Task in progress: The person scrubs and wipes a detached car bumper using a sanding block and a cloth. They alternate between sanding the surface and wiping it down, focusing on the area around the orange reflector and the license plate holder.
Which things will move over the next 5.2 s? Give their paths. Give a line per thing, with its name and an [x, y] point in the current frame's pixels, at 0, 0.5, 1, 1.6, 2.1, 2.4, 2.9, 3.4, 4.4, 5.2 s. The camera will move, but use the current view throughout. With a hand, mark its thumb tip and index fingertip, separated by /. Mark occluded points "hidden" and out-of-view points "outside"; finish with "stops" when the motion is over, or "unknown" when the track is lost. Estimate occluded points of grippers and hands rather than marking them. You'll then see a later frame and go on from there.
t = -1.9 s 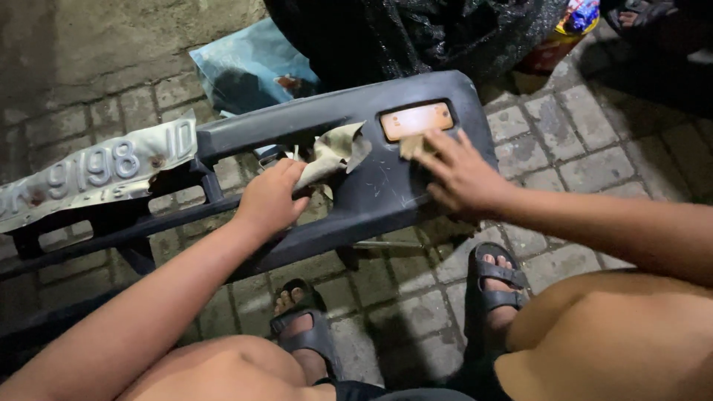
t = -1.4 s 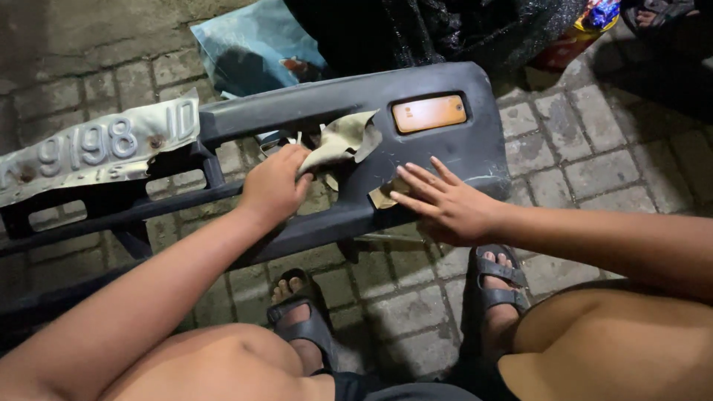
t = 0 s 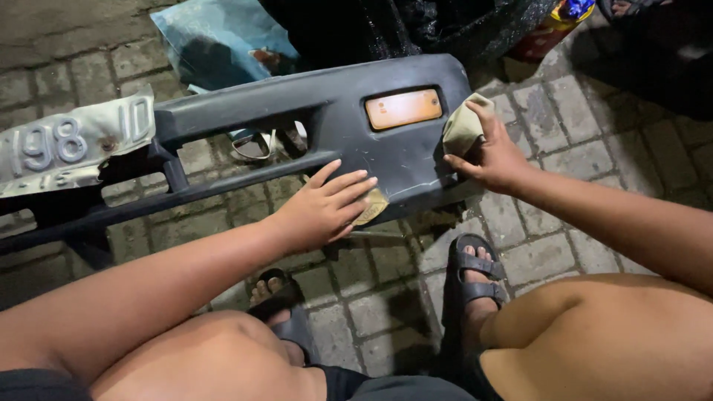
beige cloth: [466, 126] [465, 130] [356, 204] [347, 217] [403, 200] [467, 161] [425, 176] [492, 93] [338, 123] [439, 138]
folded tan and black sandpaper: [371, 206] [310, 142] [293, 134] [290, 136] [293, 137] [290, 137] [290, 133] [292, 132] [289, 137] [285, 138]
left hand: [355, 224]/[369, 203] [292, 154]/[296, 147] [279, 152]/[276, 143] [279, 154]/[276, 142] [277, 153]/[275, 143] [277, 153]/[273, 142] [277, 149]/[273, 141] [279, 148]/[274, 146] [276, 148]/[272, 142] [274, 153]/[268, 152]
right hand: [450, 162]/[469, 104] [447, 166]/[468, 105] [374, 212]/[344, 199] [362, 244]/[336, 221] [411, 221]/[406, 211] [469, 188]/[463, 160] [435, 214]/[411, 182] [484, 105]/[488, 74] [350, 179]/[322, 153] [437, 184]/[424, 143]

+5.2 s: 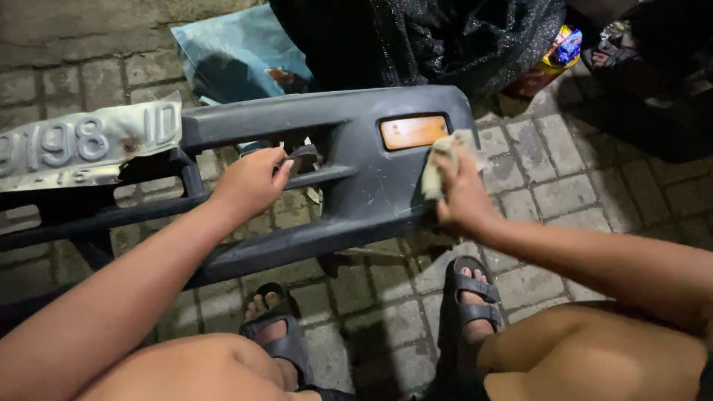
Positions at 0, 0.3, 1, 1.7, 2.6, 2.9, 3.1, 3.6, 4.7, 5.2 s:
beige cloth: [446, 162] [401, 197] [462, 183] [455, 123] [413, 83] [356, 109] [350, 126] [369, 155] [395, 198] [394, 196]
right hand: [442, 205]/[432, 166] [411, 252]/[398, 241] [465, 219]/[449, 179] [462, 154]/[448, 107] [403, 96]/[391, 81] [347, 157]/[320, 120] [346, 185]/[319, 156] [369, 225]/[351, 198] [394, 249]/[387, 243] [392, 246]/[385, 243]

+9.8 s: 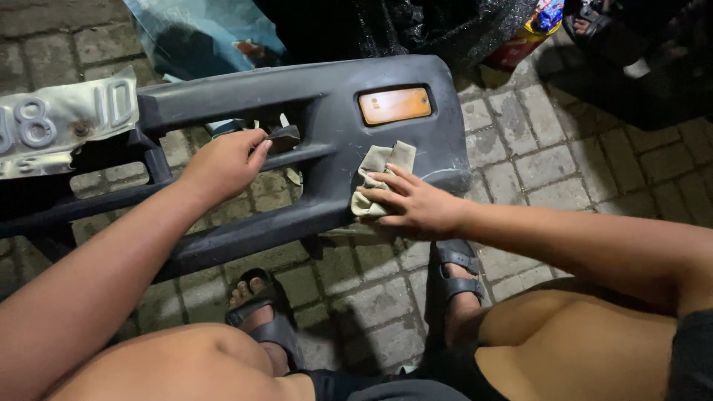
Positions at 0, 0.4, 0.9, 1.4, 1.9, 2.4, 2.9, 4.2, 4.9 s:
beige cloth: [382, 174] [437, 135] [394, 111] [395, 156] [401, 162] [399, 162] [402, 160] [423, 87] [408, 99]
folded tan and black sandpaper: [284, 134] [285, 133] [284, 132] [285, 146] [284, 152] [277, 145] [281, 147] hidden hidden
left hand: [268, 144]/[258, 153] [268, 144]/[258, 152] [269, 143]/[262, 149] [273, 158]/[280, 144] [278, 165]/[284, 146] [264, 155]/[280, 138] [273, 164]/[283, 147] [331, 104]/[337, 80] [304, 159]/[295, 164]
right hand: [382, 225]/[379, 223] [435, 171]/[424, 134] [380, 154]/[362, 112] [383, 224]/[369, 196] [385, 221]/[370, 200] [389, 226]/[369, 198] [389, 222]/[376, 200] [404, 128]/[392, 82] [402, 150]/[376, 104]

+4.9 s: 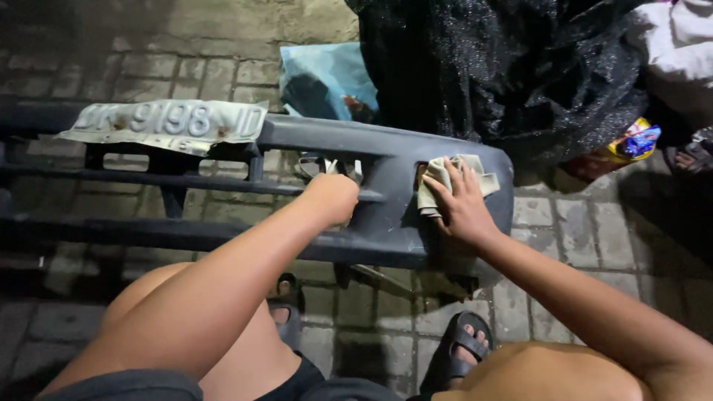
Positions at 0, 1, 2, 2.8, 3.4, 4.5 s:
left hand: [353, 203]/[345, 204] [344, 192]/[338, 194] [318, 186]/[315, 188] [351, 192]/[350, 193] [346, 190]/[343, 191] [319, 175]/[318, 178]
right hand: [437, 222]/[425, 179] [436, 225]/[423, 181] [439, 224]/[424, 180] [439, 225]/[424, 183] [445, 231]/[426, 190] [458, 208]/[473, 162]

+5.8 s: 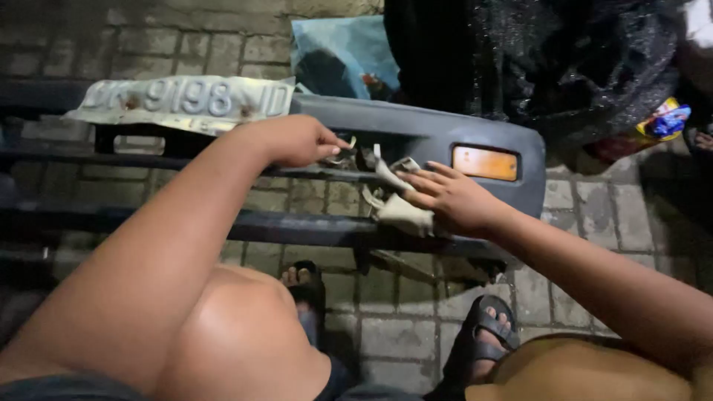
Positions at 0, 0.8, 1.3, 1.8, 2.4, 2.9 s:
beige cloth: [401, 200] [466, 177] [373, 198] [349, 196] [477, 198] [508, 171]
left hand: [338, 157]/[342, 156] [352, 162]/[356, 159] [353, 148]/[362, 142] [354, 139]/[365, 133] [354, 145]/[369, 136] [360, 148]/[378, 139]
right hand: [436, 216]/[406, 198] [457, 219]/[467, 166] [403, 214]/[387, 172] [374, 202]/[371, 175] [500, 197]/[505, 173] [532, 195]/[517, 183]

